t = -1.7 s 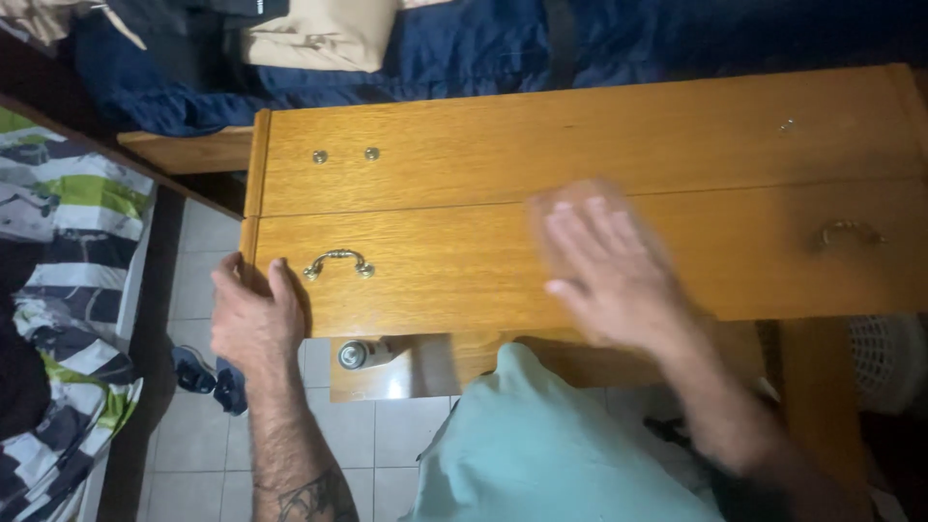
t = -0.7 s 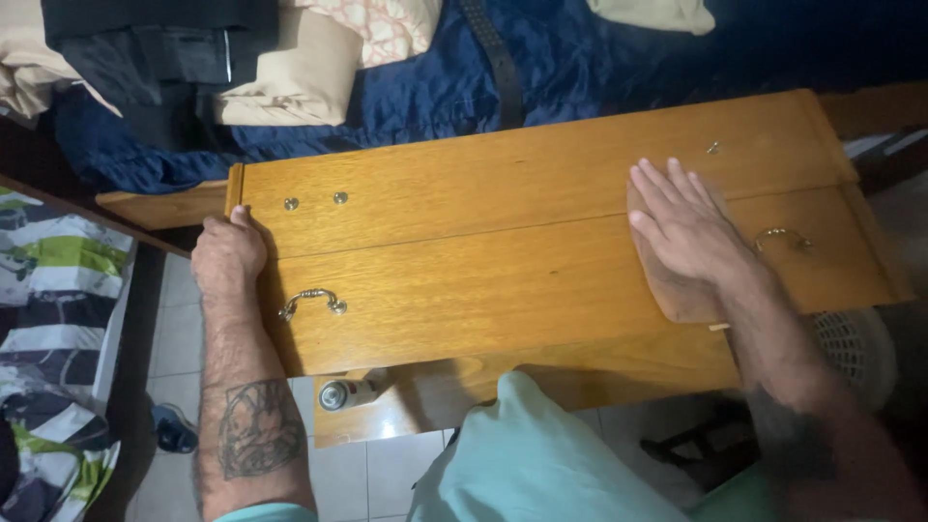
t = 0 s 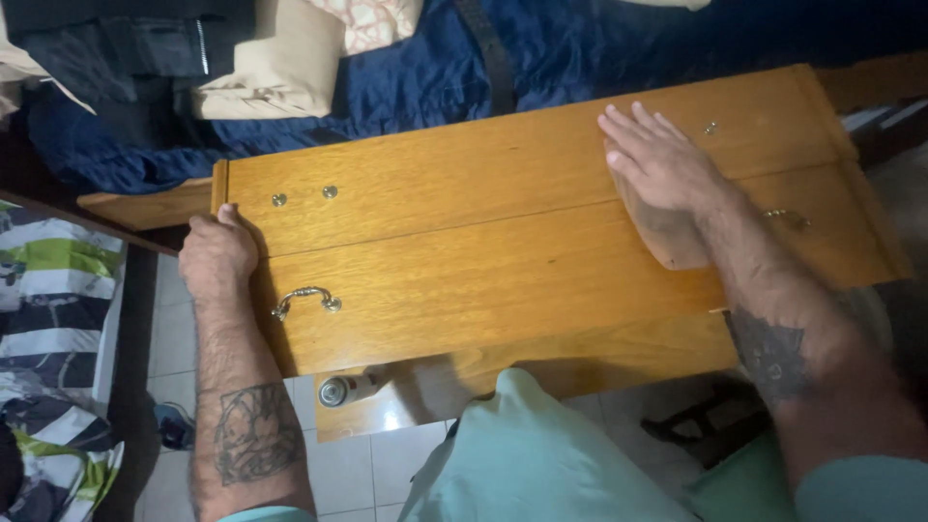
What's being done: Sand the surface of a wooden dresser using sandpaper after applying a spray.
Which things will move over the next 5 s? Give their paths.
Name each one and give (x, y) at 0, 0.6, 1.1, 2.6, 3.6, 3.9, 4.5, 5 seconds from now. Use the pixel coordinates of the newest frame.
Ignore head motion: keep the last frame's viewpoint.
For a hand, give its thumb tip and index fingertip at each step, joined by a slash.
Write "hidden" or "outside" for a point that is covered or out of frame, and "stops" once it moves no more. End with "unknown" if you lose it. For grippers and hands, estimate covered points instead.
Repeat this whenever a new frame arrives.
brown sandpaper sheet: (661, 203) (519, 175) (387, 194) (391, 198) (346, 172) (269, 172) (366, 194) (294, 222)
left hand: (227, 208)/(210, 229) (228, 206)/(214, 225) (223, 204)/(214, 224) (221, 204)/(211, 225) (216, 203)/(206, 221) (213, 203)/(215, 223) (214, 203)/(215, 223) (172, 191)/(203, 225)
right hand: (612, 157)/(599, 120) (463, 144)/(452, 111) (318, 169)/(331, 157) (352, 221)/(348, 153) (322, 173)/(293, 160) (238, 180)/(209, 180) (341, 233)/(305, 181) (262, 279)/(232, 253)

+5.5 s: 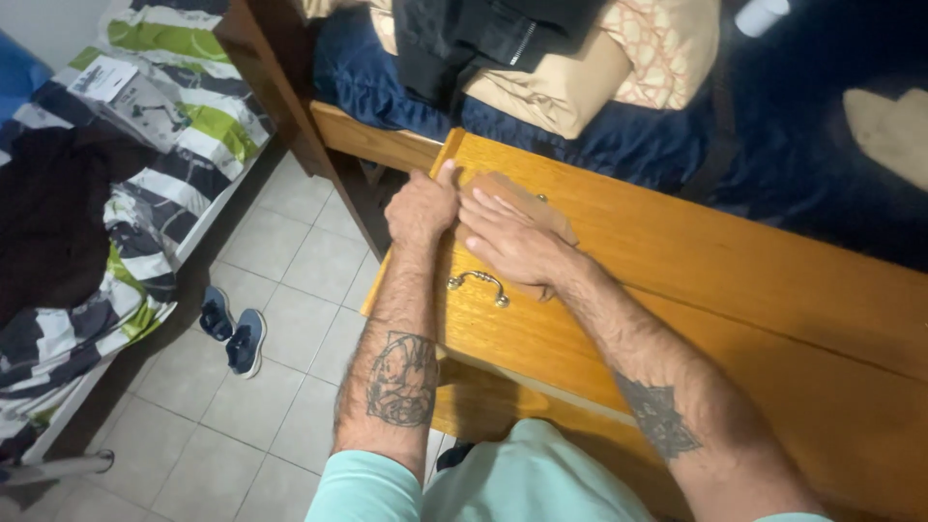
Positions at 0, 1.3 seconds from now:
brown sandpaper sheet: (522, 225) (885, 349)
right hand: (470, 242)/(453, 210) (851, 320)/(858, 279)

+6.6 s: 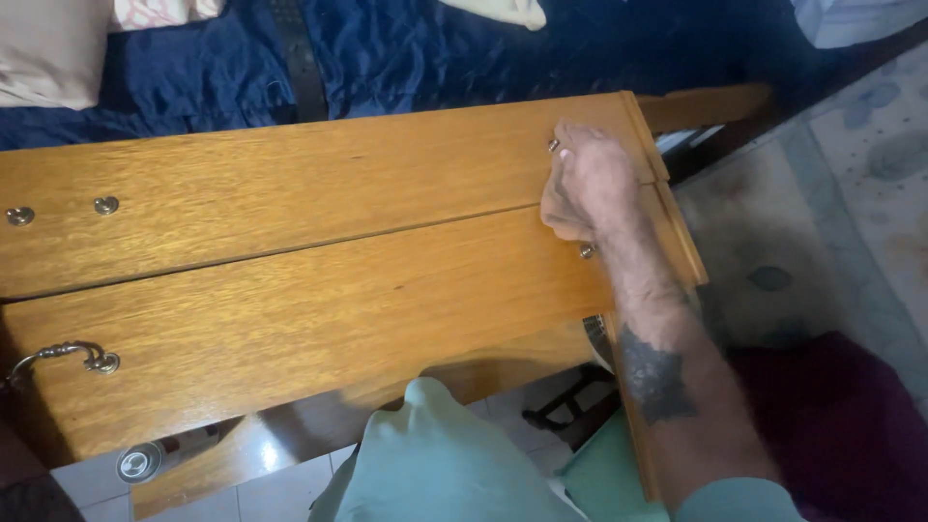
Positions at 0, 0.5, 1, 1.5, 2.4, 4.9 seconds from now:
brown sandpaper sheet: (568, 200) (553, 217) (660, 120) (564, 133) (515, 202) (679, 216)
right hand: (557, 155)/(557, 129) (593, 191)/(591, 185) (687, 103)/(698, 80) (571, 129)/(529, 118) (521, 227)/(490, 200) (703, 212)/(694, 201)

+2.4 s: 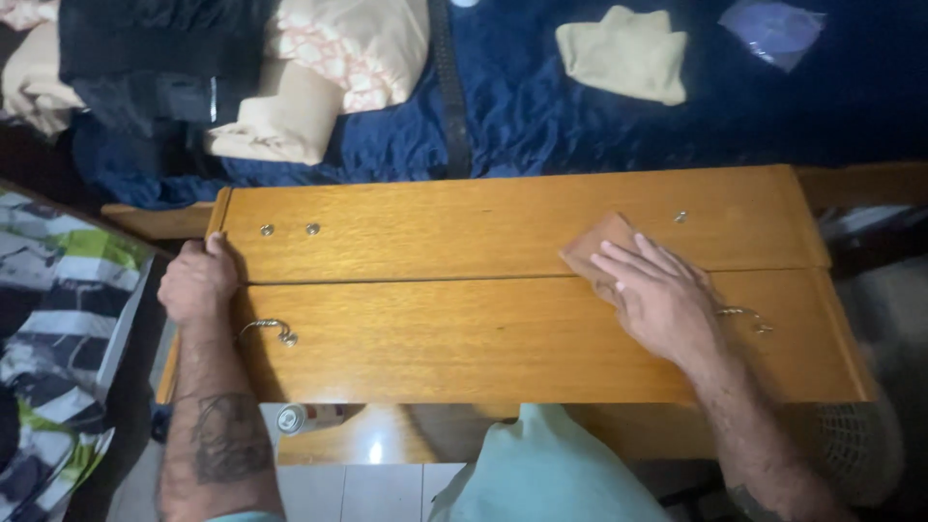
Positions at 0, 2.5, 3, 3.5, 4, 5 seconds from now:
brown sandpaper sheet: (621, 261) (836, 303) (848, 300) (656, 298) (597, 301) (523, 270)
left hand: (215, 236)/(203, 257) (237, 210)/(217, 240) (241, 206)/(221, 233) (240, 204)/(223, 231) (240, 204)/(226, 229) (243, 210)/(236, 225)
right hand: (624, 285)/(596, 255) (870, 303)/(861, 287) (872, 316)/(873, 319) (675, 296)/(664, 274) (604, 309)/(585, 290) (485, 282)/(461, 241)

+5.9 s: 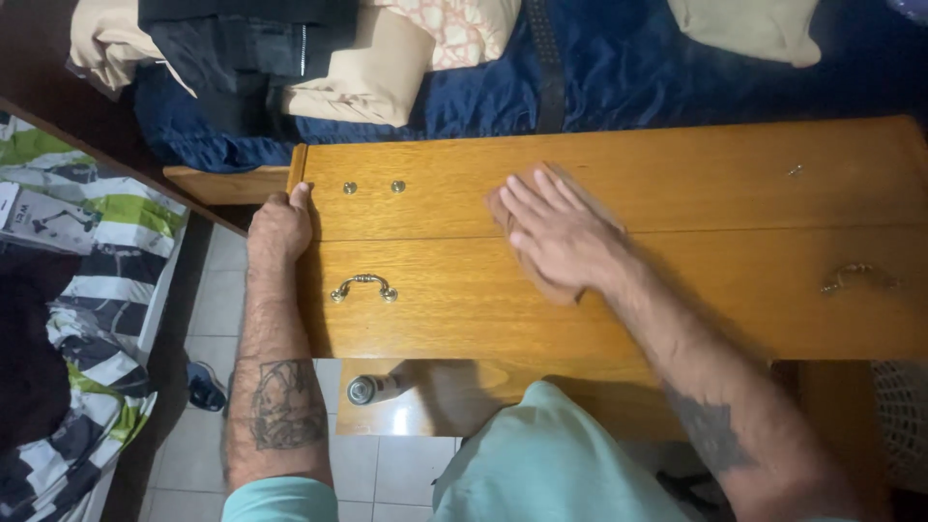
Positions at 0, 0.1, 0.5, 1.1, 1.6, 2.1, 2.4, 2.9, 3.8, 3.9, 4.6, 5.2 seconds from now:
brown sandpaper sheet: (554, 232) (558, 218) (618, 276) (653, 192) (545, 246) (670, 210) (531, 228) (639, 236) (598, 241) (556, 207) (552, 267) (455, 283)
right hand: (517, 240)/(507, 190) (522, 220)/(510, 173) (582, 272)/(580, 216) (617, 176)/(632, 134) (508, 251)/(504, 198) (628, 198)/(647, 153) (496, 228)/(491, 179) (600, 231)/(608, 180) (557, 237)/(558, 188) (519, 207)/(522, 160) (517, 269)/(505, 217) (419, 297)/(397, 246)

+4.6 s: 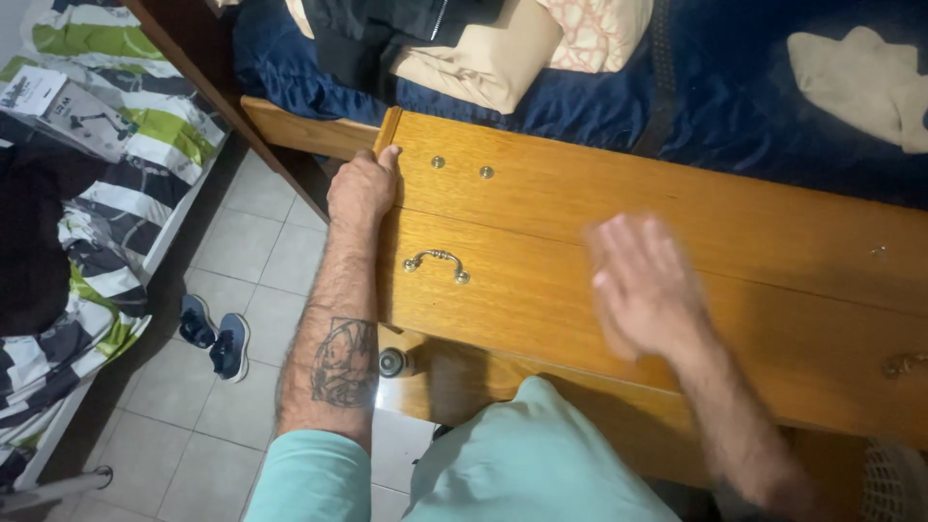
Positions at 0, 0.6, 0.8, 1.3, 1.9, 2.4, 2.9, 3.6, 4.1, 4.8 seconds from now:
brown sandpaper sheet: (635, 287) (537, 280) (604, 306) (552, 221) (651, 257) (531, 270) (640, 243) (575, 317) (559, 221) (581, 232)
right hand: (596, 280)/(597, 227) (497, 286)/(488, 230) (567, 304)/(561, 248) (513, 220)/(517, 168) (610, 245)/(628, 198) (490, 279)/(486, 223) (601, 233)/(617, 187) (536, 324)/(529, 264) (517, 216)/(524, 166) (544, 230)/(548, 180)

